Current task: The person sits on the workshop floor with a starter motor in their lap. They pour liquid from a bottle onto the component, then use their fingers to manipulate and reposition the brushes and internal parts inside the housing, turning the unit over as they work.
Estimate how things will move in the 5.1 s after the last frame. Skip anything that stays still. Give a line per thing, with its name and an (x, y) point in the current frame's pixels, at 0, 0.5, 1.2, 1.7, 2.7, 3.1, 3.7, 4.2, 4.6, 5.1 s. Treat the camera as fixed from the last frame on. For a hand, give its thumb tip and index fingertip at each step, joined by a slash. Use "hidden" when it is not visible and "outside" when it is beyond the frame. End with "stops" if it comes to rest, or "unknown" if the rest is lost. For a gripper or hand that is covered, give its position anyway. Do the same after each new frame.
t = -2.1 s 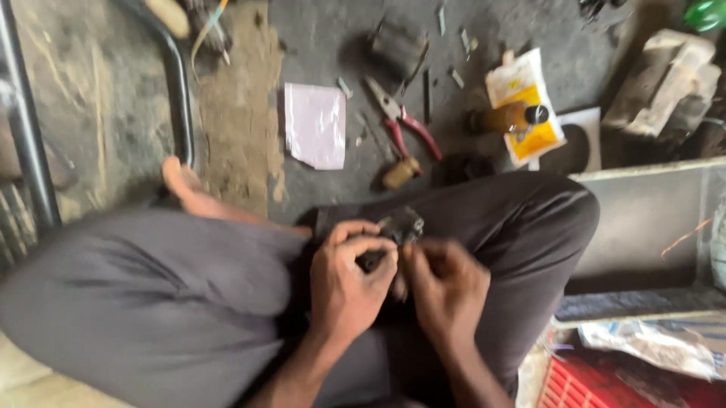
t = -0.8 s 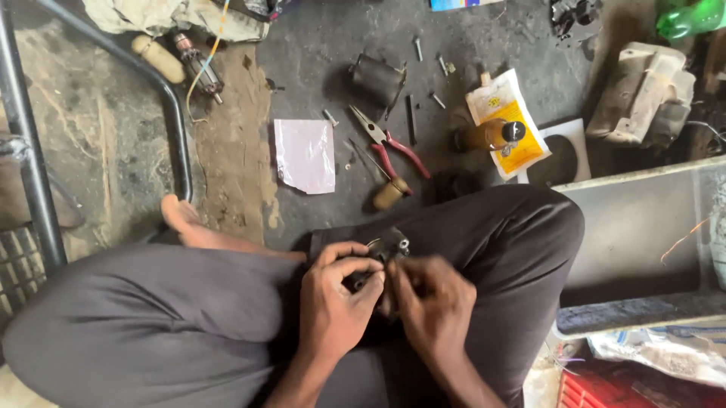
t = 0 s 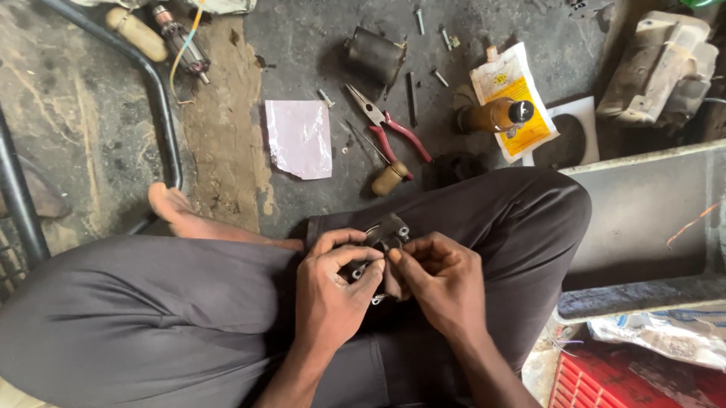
small brown piece of sandpaper: (394, 274) (388, 283) (404, 263) (401, 263) (394, 281) (396, 277) (394, 280) stops
right hand: (394, 255)/(400, 259) (393, 258)/(398, 258) (411, 262)/(411, 249) (403, 264)/(414, 241) (397, 282)/(391, 253) (401, 283)/(394, 251) (403, 276)/(396, 246) (397, 282)/(391, 257) (410, 277)/(405, 249) (395, 281)/(396, 266)

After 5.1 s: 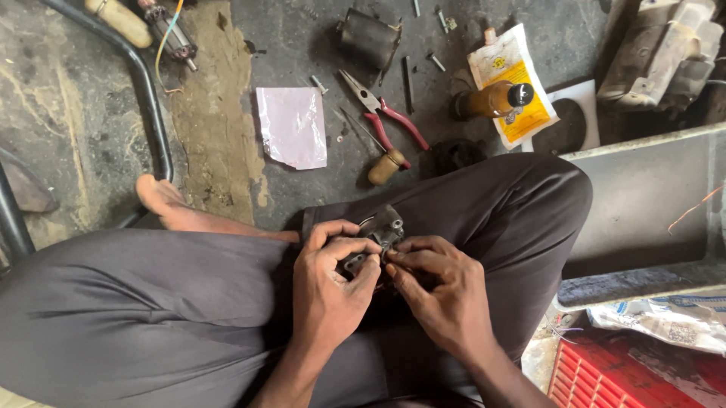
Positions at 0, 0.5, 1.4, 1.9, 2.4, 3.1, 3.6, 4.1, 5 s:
right hand: (393, 272)/(394, 256) (399, 271)/(391, 258) (389, 256)/(396, 254) (392, 250)/(398, 255) (396, 245)/(405, 254) (395, 242)/(403, 252) (395, 241)/(401, 251) (405, 246)/(402, 245) (396, 237)/(400, 253)

